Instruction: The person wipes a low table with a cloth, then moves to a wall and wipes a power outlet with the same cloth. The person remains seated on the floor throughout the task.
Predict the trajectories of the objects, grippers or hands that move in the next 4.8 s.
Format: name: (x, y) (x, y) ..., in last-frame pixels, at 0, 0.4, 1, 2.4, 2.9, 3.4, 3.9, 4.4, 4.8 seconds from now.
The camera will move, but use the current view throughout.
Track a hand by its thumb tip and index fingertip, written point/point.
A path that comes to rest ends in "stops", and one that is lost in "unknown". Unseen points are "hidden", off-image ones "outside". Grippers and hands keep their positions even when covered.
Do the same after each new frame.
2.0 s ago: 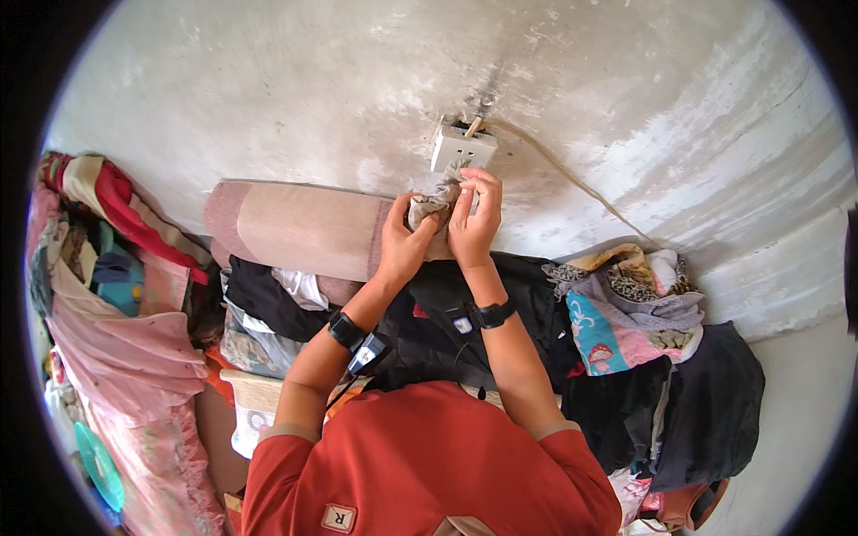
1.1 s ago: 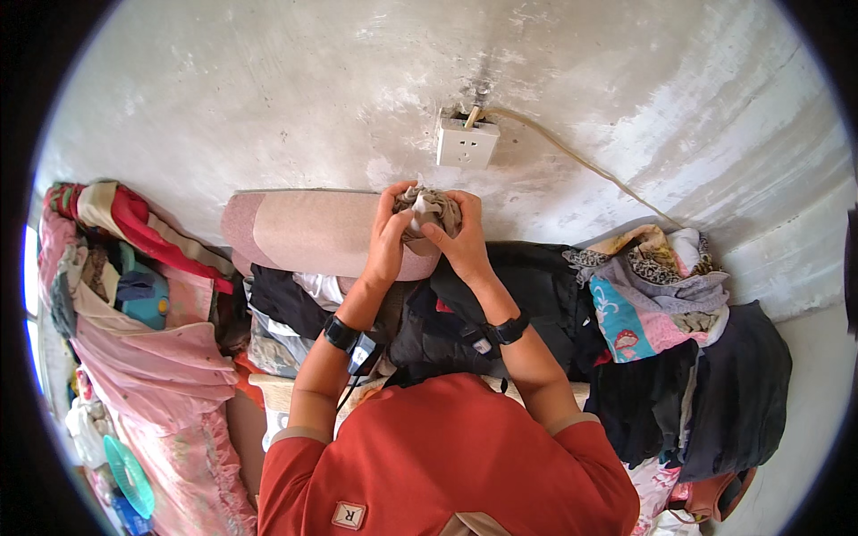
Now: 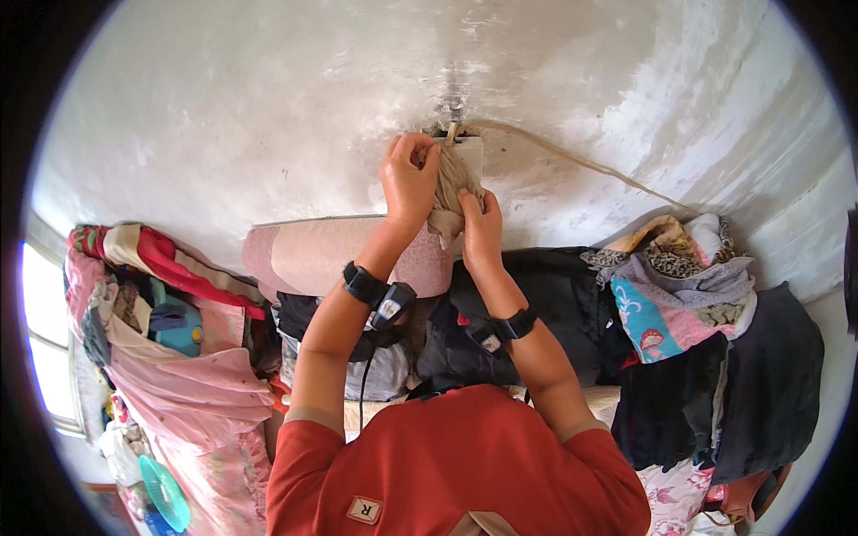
left hand: (436, 146)/(431, 142) (436, 147)/(434, 142) (427, 154)/(435, 137) (425, 164)/(433, 143) (435, 157)/(429, 142) (437, 156)/(436, 143) (435, 156)/(439, 143) (432, 158)/(442, 136) (430, 164)/(441, 138)
right hand: (463, 189)/(461, 188) (460, 188)/(463, 184) (451, 183)/(458, 179) (449, 180)/(455, 175) (456, 179)/(458, 176) (457, 179)/(462, 174) (456, 179)/(462, 175) stops

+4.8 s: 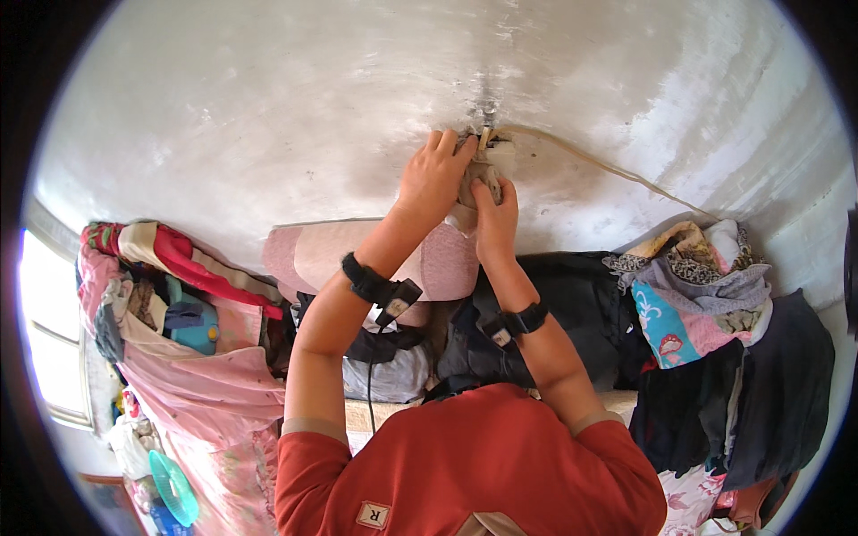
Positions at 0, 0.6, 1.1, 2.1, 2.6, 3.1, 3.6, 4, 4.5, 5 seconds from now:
crumpled beige cloth: (476, 184) (480, 185) (475, 187) (485, 199) (493, 215) (490, 205) (485, 200) (476, 179) stops
left hand: (459, 168)/(470, 142) (462, 167)/(469, 148) (467, 162)/(470, 145) (471, 194)/(477, 178) (478, 209)/(483, 190) (455, 203)/(461, 202) (444, 188)/(450, 193) (454, 141)/(448, 141) (465, 155)/(456, 150) (462, 156)/(460, 143)
right hand: (478, 181)/(485, 175) (482, 182)/(487, 178) (480, 184)/(486, 180) (490, 184)/(489, 176) (498, 193)/(501, 183) (512, 186)/(515, 178) (515, 189)/(515, 180) (494, 185)/(499, 184) stops

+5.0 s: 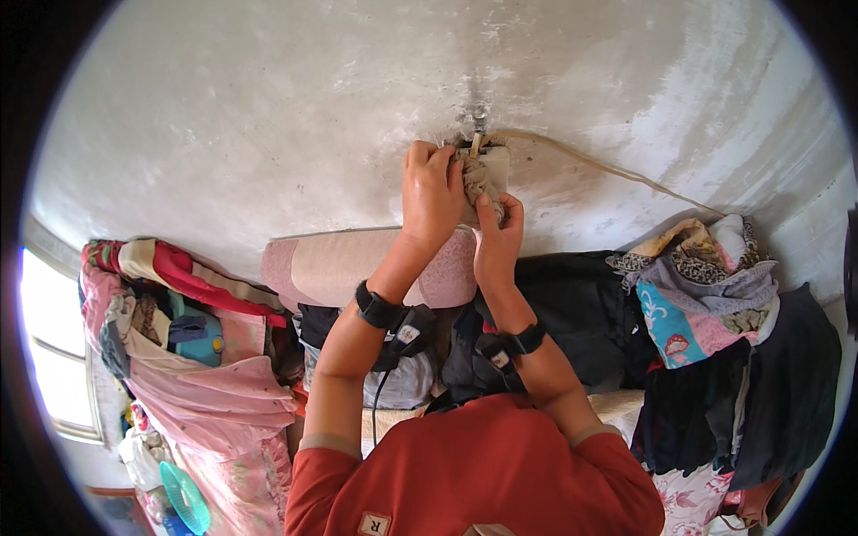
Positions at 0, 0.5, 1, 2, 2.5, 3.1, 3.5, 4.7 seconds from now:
crumpled beige cloth: (477, 186) (476, 187) (484, 194) (501, 188) (509, 181) (532, 178) (521, 169) (514, 187)
left hand: (455, 163)/(451, 150) (455, 161)/(457, 154) (464, 168)/(464, 157) (482, 172)/(465, 160) (491, 170)/(473, 161) (516, 168)/(502, 155) (500, 162)/(489, 153) (494, 187)/(487, 160)
right hand: (486, 197)/(491, 195) (486, 197)/(491, 193) (496, 199)/(499, 197) (524, 189)/(529, 187) (536, 185)/(542, 179) (556, 184)/(559, 181) (542, 175)/(548, 172) (529, 189)/(535, 185)

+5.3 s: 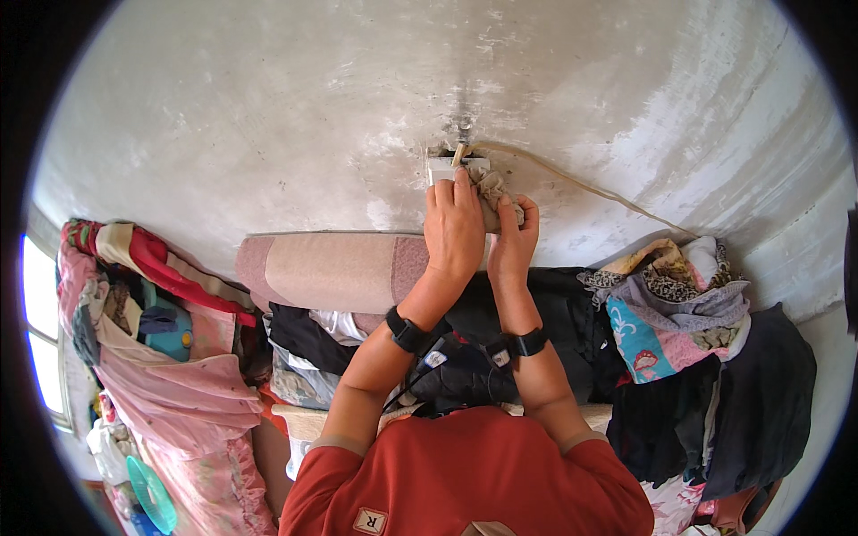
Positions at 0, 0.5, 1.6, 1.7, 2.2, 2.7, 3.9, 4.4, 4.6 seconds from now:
crumpled beige cloth: (491, 196) (470, 199) (452, 212) (459, 217) (452, 214) (454, 226) (467, 228) (469, 231) (485, 231)
left hand: (473, 193)/(462, 169) (449, 206)/(449, 169) (433, 198)/(431, 173) (439, 197)/(434, 169) (434, 209)/(424, 182) (429, 219)/(436, 196) (443, 178)/(446, 158) (444, 192)/(442, 191) (473, 217)/(466, 218)
right hand: (507, 199)/(514, 195) (482, 202)/(486, 199) (470, 218)/(469, 213) (480, 221)/(480, 216) (477, 213)/(477, 208) (472, 224)/(474, 221) (487, 227)/(488, 224) (490, 231)/(492, 227) (498, 233)/(501, 229)

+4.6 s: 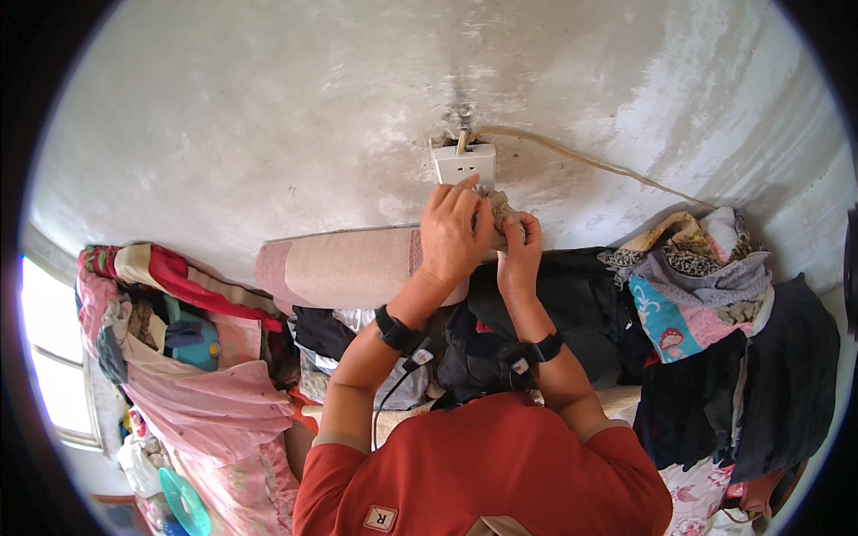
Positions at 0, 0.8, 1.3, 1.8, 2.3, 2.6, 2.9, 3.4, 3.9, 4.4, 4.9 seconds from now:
crumpled beige cloth: (497, 217) (373, 235) (374, 273) (490, 315) (511, 314) (538, 334) (542, 338) (517, 329) (517, 323) (555, 360) (641, 466)
left hand: (482, 203)/(475, 205) (358, 288)/(360, 285) (325, 333)/(326, 332) (427, 307)/(427, 318) (429, 228)/(420, 248) (460, 230)/(448, 246) (459, 229)/(444, 243) (460, 238)/(451, 256) (464, 240)/(454, 260) (489, 269)/(478, 287) (583, 433)/(562, 443)
right hand: (511, 217)/(514, 213) (392, 227)/(400, 218) (396, 266)/(397, 259) (516, 322)/(515, 318) (536, 321)/(534, 316) (562, 343)/(561, 338) (564, 347)/(562, 343) (540, 338)/(539, 334) (541, 333)/(540, 331) (576, 375)/(576, 372) (647, 478)/(650, 472)

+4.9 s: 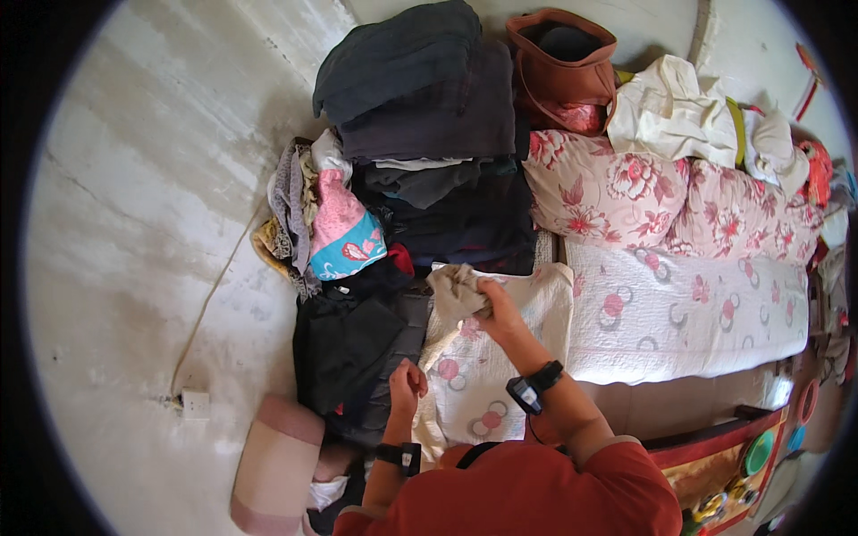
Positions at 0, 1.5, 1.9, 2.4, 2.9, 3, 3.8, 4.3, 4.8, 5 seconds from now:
crumpled beige cloth: (456, 293) (378, 386) (386, 416) (390, 400) (368, 399) (362, 397) (396, 510) (393, 532) outside outside
left hand: (402, 359)/(410, 380) (459, 471)/(482, 469) (475, 481)/(497, 475) (469, 480)/(492, 476) (433, 488)/(457, 486) (427, 488)/(452, 488) outside outside outside outside
right hand: (478, 282)/(473, 278) (367, 366)/(362, 373) (372, 396)/(369, 403) (376, 382)/(372, 388) (356, 378)/(352, 383) (349, 376)/(346, 381) (372, 504)/(378, 509) (373, 529)/(379, 531) outside outside

